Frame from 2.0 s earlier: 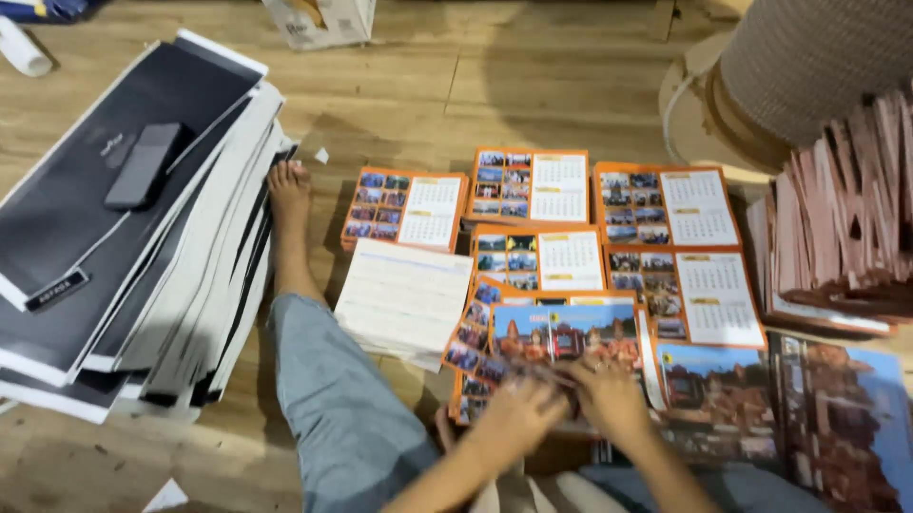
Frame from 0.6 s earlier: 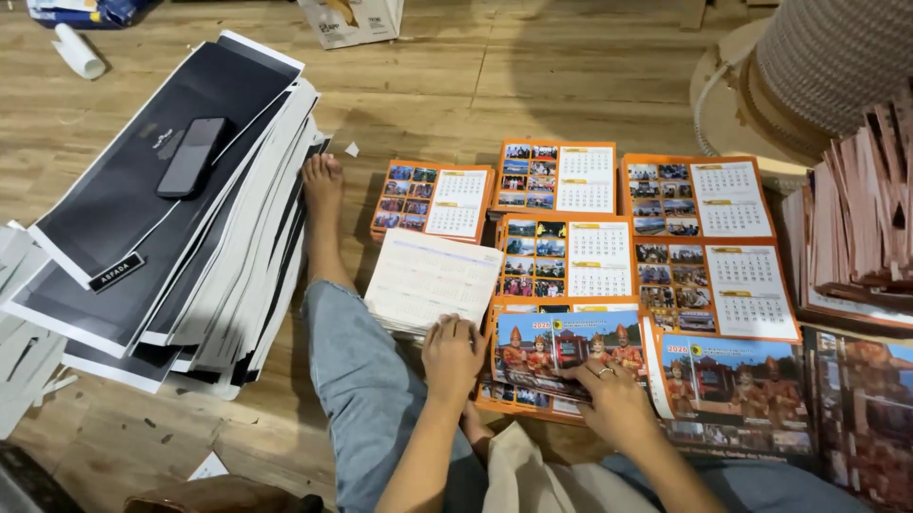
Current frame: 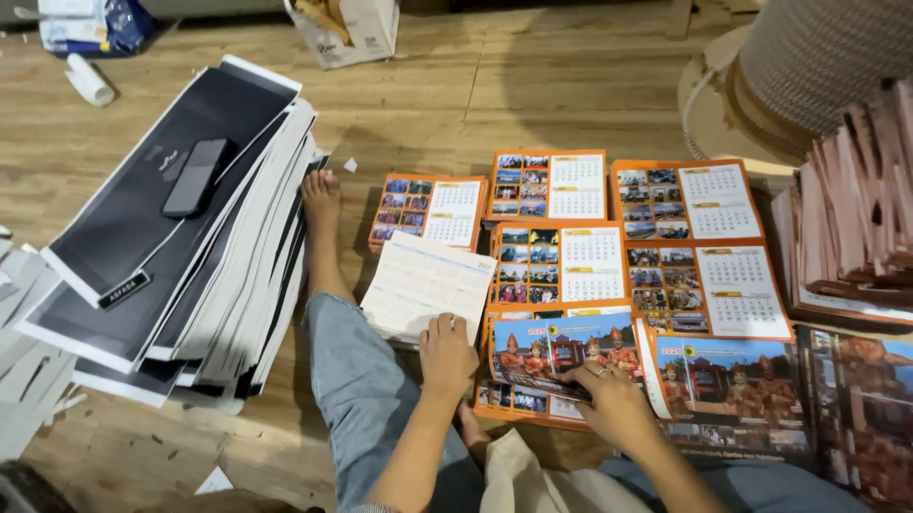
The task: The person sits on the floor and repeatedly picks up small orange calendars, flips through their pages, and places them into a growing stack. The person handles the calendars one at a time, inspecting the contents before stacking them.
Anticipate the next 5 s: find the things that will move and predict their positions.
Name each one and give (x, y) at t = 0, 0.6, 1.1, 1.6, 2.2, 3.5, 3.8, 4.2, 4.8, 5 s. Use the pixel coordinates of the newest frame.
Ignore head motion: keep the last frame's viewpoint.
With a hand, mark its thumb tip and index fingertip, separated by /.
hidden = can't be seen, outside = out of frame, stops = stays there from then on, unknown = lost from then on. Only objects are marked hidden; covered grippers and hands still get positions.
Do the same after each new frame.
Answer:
orange calendar with blue picture cover: (562, 356) (588, 321) (570, 330) (523, 376) (561, 369) (876, 424) (873, 400) (882, 410) stops
orange calendar with blue picture cover: (728, 395) (728, 395) (728, 395) (728, 395) (728, 395) (728, 395) (728, 395) (707, 382) (710, 384) (720, 374)
white year calendar sheet: (428, 288) (446, 298) (513, 367) hidden hidden hidden hidden hidden hidden hidden
left hand: (467, 348)/(460, 323) (487, 341)/(484, 340) (453, 357)/(433, 348) (486, 382)/(487, 379) (490, 368)/(488, 348) (522, 382)/(522, 356) (600, 419)/(606, 390) (653, 461)/(648, 460) (691, 415)/(678, 417) (706, 380)/(695, 370)
right hand: (581, 403)/(564, 379) (612, 370)/(608, 347) (597, 380)/(582, 354) (542, 440)/(552, 358) (637, 378)/(653, 355) (889, 503)/(908, 495) (894, 443)/outside (759, 421)/(752, 402) (710, 450)/(706, 408) (746, 421)/(732, 395)

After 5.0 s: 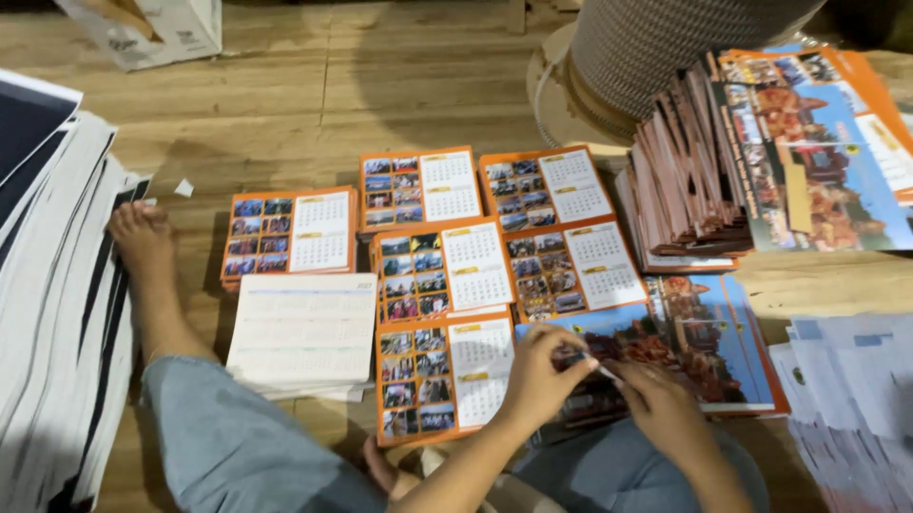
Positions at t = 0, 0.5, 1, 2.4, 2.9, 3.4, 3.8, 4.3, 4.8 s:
orange calendar with blue picture cover: (599, 356) (581, 263) (586, 256) (599, 251) (526, 345) (479, 378) (450, 398) (444, 398) (448, 385)
left hand: (588, 359)/(578, 351) (526, 317)/(533, 310) (554, 290)/(557, 291) (534, 335)/(546, 330) (463, 393)/(464, 377) (402, 444)/(407, 409) (408, 443)/(411, 428) (407, 435)/(400, 433) (370, 359)/(351, 343)
right hand: (625, 384)/(611, 364) (595, 309)/(574, 278) (574, 331)/(575, 299) (607, 332)/(595, 301) (536, 376)/(519, 348) (530, 418)/(498, 374) (477, 439)/(462, 406) (463, 437)/(458, 403) (488, 416)/(473, 398)

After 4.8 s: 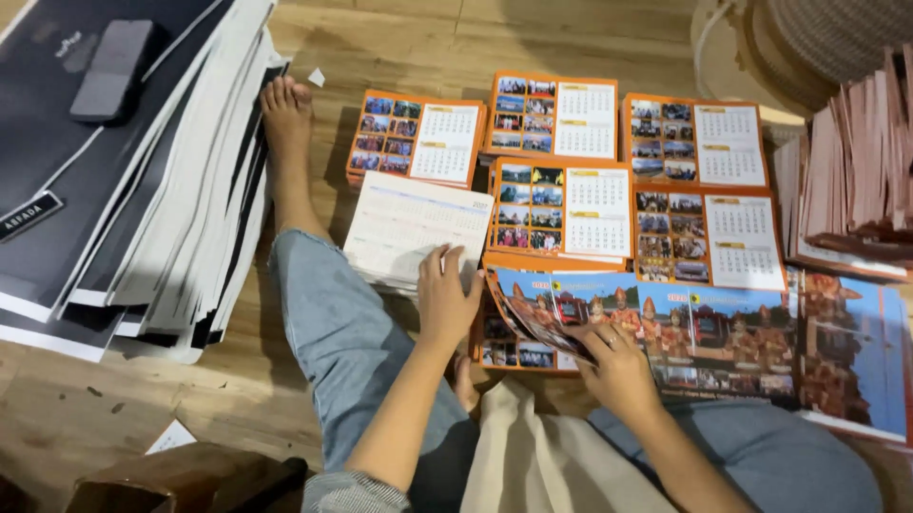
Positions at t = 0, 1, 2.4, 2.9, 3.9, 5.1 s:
orange calendar with blue picture cover: (564, 313) (775, 261) (574, 255) (637, 234) (581, 257) (582, 265)
orange calendar page with photos: (553, 117) (553, 117) (563, 92) (570, 228) hidden hidden
left hand: (478, 273)/(462, 253) (509, 251)/(530, 247) (522, 112)/(527, 107) (568, 279)/(584, 270) (458, 179)/(436, 178) (458, 171)/(445, 191)
right hand: (579, 357)/(570, 335) (754, 302)/(763, 314) (599, 308)/(586, 272) (650, 310)/(655, 259) (588, 321)/(573, 279) (584, 320)/(574, 281)

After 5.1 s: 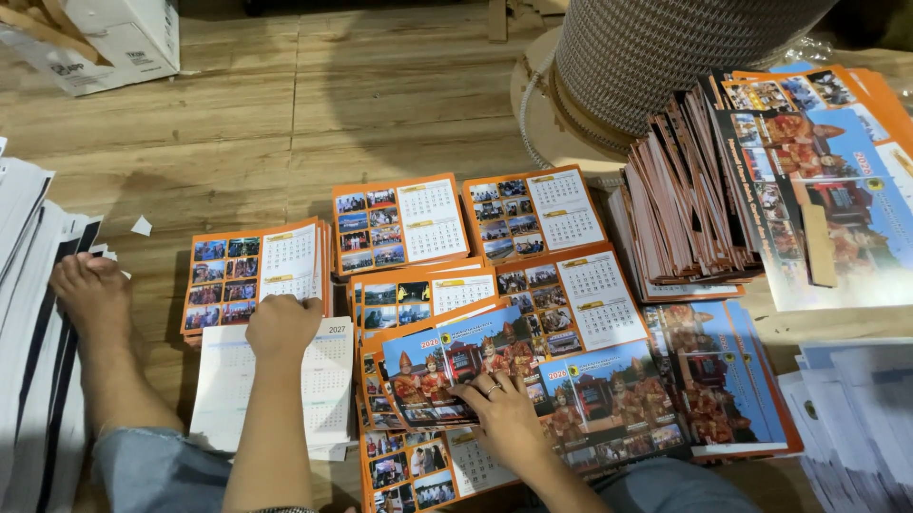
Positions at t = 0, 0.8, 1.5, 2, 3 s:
orange calendar with blue picture cover: (459, 368) (458, 363) (451, 394) (430, 435) (439, 417)
orange calendar page with photos: (254, 275) (251, 273) (384, 445) hidden hidden
left hand: (307, 305)/(300, 327) (286, 297)/(291, 298) (445, 483)/(456, 462) (376, 491)/(374, 492) (340, 443)/(336, 421)
right hand: (477, 426)/(454, 389) (479, 420)/(456, 385) (491, 438)/(457, 421) (461, 482)/(433, 450) (457, 467)/(458, 446)

